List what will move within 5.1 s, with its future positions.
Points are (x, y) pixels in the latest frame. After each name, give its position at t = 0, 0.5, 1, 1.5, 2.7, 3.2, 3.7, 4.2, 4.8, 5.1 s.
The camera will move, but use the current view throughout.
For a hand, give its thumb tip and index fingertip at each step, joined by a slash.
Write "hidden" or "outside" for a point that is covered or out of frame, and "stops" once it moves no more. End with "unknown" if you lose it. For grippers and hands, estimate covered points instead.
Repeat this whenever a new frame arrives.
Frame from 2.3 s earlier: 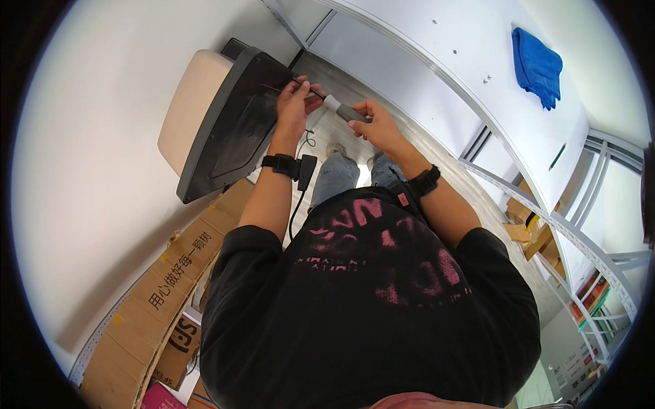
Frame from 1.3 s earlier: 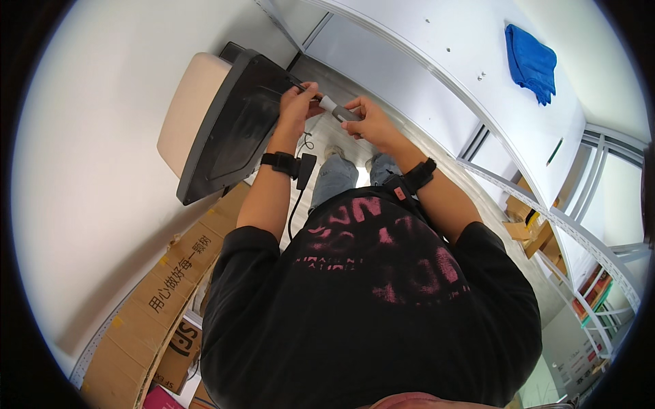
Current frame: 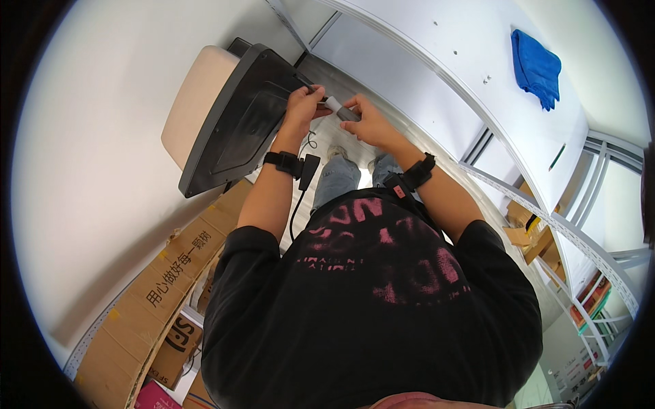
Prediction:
gray-handled screwdriver: (334, 104) (334, 103) (332, 104) (333, 107) (341, 109) (446, 114) (490, 137) (487, 126) (350, 120) (338, 120)
small metal screw: hidden hidden hidden hidden (297, 81) (417, 66) (477, 74) stops
left hand: (322, 87)/(324, 90) (324, 89)/(324, 91) (320, 88)/(321, 90) (316, 86)/(317, 87) (292, 80)/(307, 77) (409, 60)/(411, 64) (467, 72)/(463, 70) (464, 73)/(462, 68) (317, 107)/(323, 99) (312, 101)/(317, 99)
right hand: (341, 119)/(345, 105) (343, 122)/(347, 105) (341, 122)/(346, 106) (341, 119)/(345, 112) (349, 131)/(353, 114) (450, 140)/(457, 127) (487, 161)/(495, 150) (486, 150)/(492, 137) (361, 136)/(363, 127) (348, 135)/(349, 129)

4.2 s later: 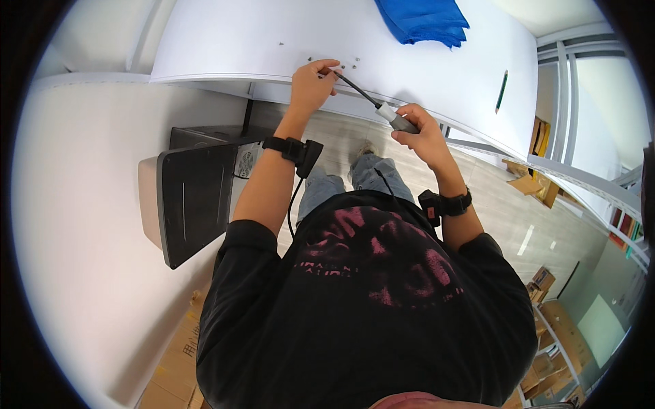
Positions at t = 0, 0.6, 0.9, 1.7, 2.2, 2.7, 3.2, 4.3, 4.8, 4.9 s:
gray-handled screwdriver: (384, 109) (275, 161) (270, 163) (268, 157) (268, 157) (268, 156) (268, 159) (270, 152) stops
left hand: (337, 70)/(336, 65) (246, 161)/(250, 151) (245, 155)/(250, 151) (245, 151)/(248, 147) stops
right hand: (393, 135)/(397, 118) (285, 172)/(287, 161) (278, 174)/(282, 166) (275, 164)/(278, 158) (277, 161)/(278, 157) (282, 165)/(284, 152) (276, 169)/(280, 160) (281, 160)/(279, 147) (282, 165)/(281, 153) (283, 165)/(282, 153)

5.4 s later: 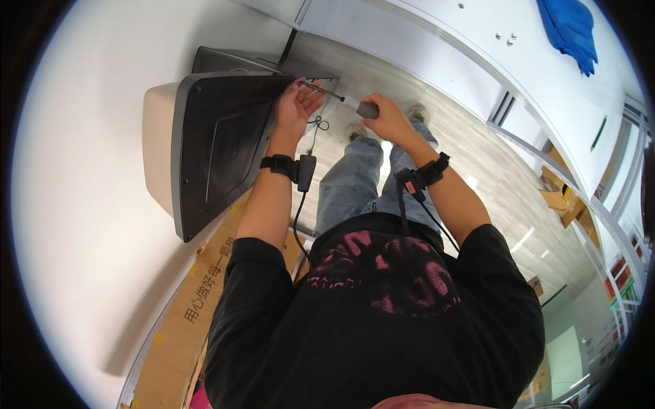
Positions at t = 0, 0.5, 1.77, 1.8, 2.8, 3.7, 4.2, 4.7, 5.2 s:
gray-handled screwdriver: (347, 101) (449, 110) (517, 100) (516, 99) (308, 179) (291, 189) stops
small metal screw: (300, 82) (410, 46) outside outside outside hidden hidden hidden hidden
left hand: (296, 85)/(304, 80) (400, 41)/(406, 45) outside outside (273, 166)/(279, 155) (262, 177)/(265, 171) stops
right hand: (363, 120)/(364, 103) (452, 141)/(458, 120) (515, 133)/(520, 114) (514, 132)/(519, 113) (320, 194)/(320, 182) (303, 198)/(305, 192) (306, 195)/(306, 191) (302, 199)/(303, 190) (306, 192)/(304, 190)

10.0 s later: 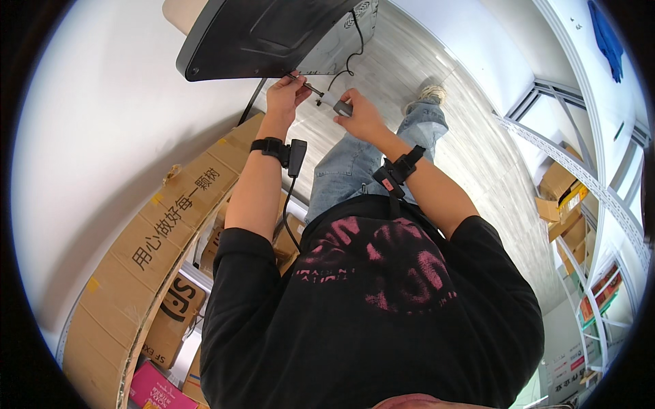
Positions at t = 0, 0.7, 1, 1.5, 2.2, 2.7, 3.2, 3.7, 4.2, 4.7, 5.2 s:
gray-handled screwdriver: (327, 98) (328, 102) (330, 102) (340, 105) (486, 79) (547, 75) (546, 78) (531, 67) (386, 57) (315, 104) (310, 103)
small metal screw: hidden hidden hidden (296, 78) (475, 19) (532, 16) (570, 21) (570, 23) (570, 23) hidden hidden
left hand: (302, 78)/(300, 74) (301, 78)/(300, 73) (300, 79)/(300, 73) (290, 79)/(301, 75) (462, 11)/(464, 15) outside (555, 18)/(557, 17) outside (328, 37)/(335, 36) (274, 79)/(280, 72) (270, 73)/(274, 67)
right hand: (336, 112)/(344, 98) (337, 112)/(337, 102) (340, 114)/(340, 104) (352, 119)/(350, 107) (483, 105)/(484, 87) (550, 96)/(554, 82) (549, 99)/(548, 86) (537, 86)/(535, 73) (398, 64)/(387, 57) (336, 116)/(328, 107) (330, 116)/(322, 110)

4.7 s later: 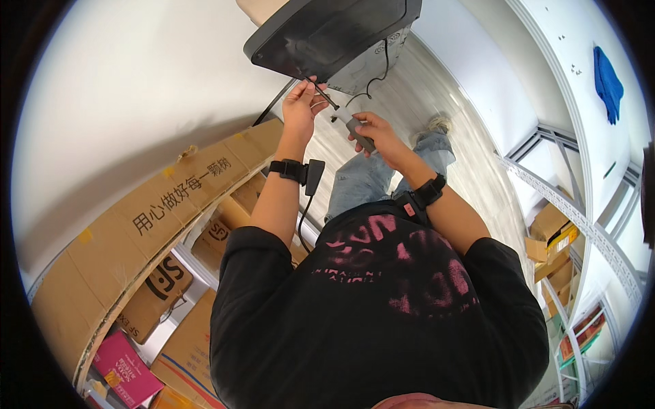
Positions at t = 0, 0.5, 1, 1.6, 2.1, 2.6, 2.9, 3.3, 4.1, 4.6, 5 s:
gray-handled screwdriver: (342, 113) (338, 111) (340, 107) (340, 106) (340, 106) (341, 105) (343, 105) (348, 108) (461, 120) (558, 125) (564, 113)
small metal screw: hidden hidden hidden hidden hidden hidden hidden (309, 76) (431, 63) (557, 57) (561, 62)
left hand: (310, 84)/(315, 79) (309, 77)/(313, 74) (308, 77)/(311, 73) (312, 75)/(310, 73) (312, 77)/(312, 74) (311, 79)/(312, 73) (311, 77)/(312, 73) (307, 78)/(313, 73) (427, 59)/(431, 64) (557, 58)/(554, 57) (558, 63)/(559, 62)
right hand: (359, 126)/(352, 118) (355, 125)/(347, 119) (353, 125)/(350, 112) (352, 129)/(351, 111) (355, 129)/(352, 113) (354, 132)/(355, 111) (356, 132)/(358, 109) (361, 136)/(362, 113) (462, 153)/(469, 130) (553, 151)/(560, 137) (559, 137)/(566, 124)

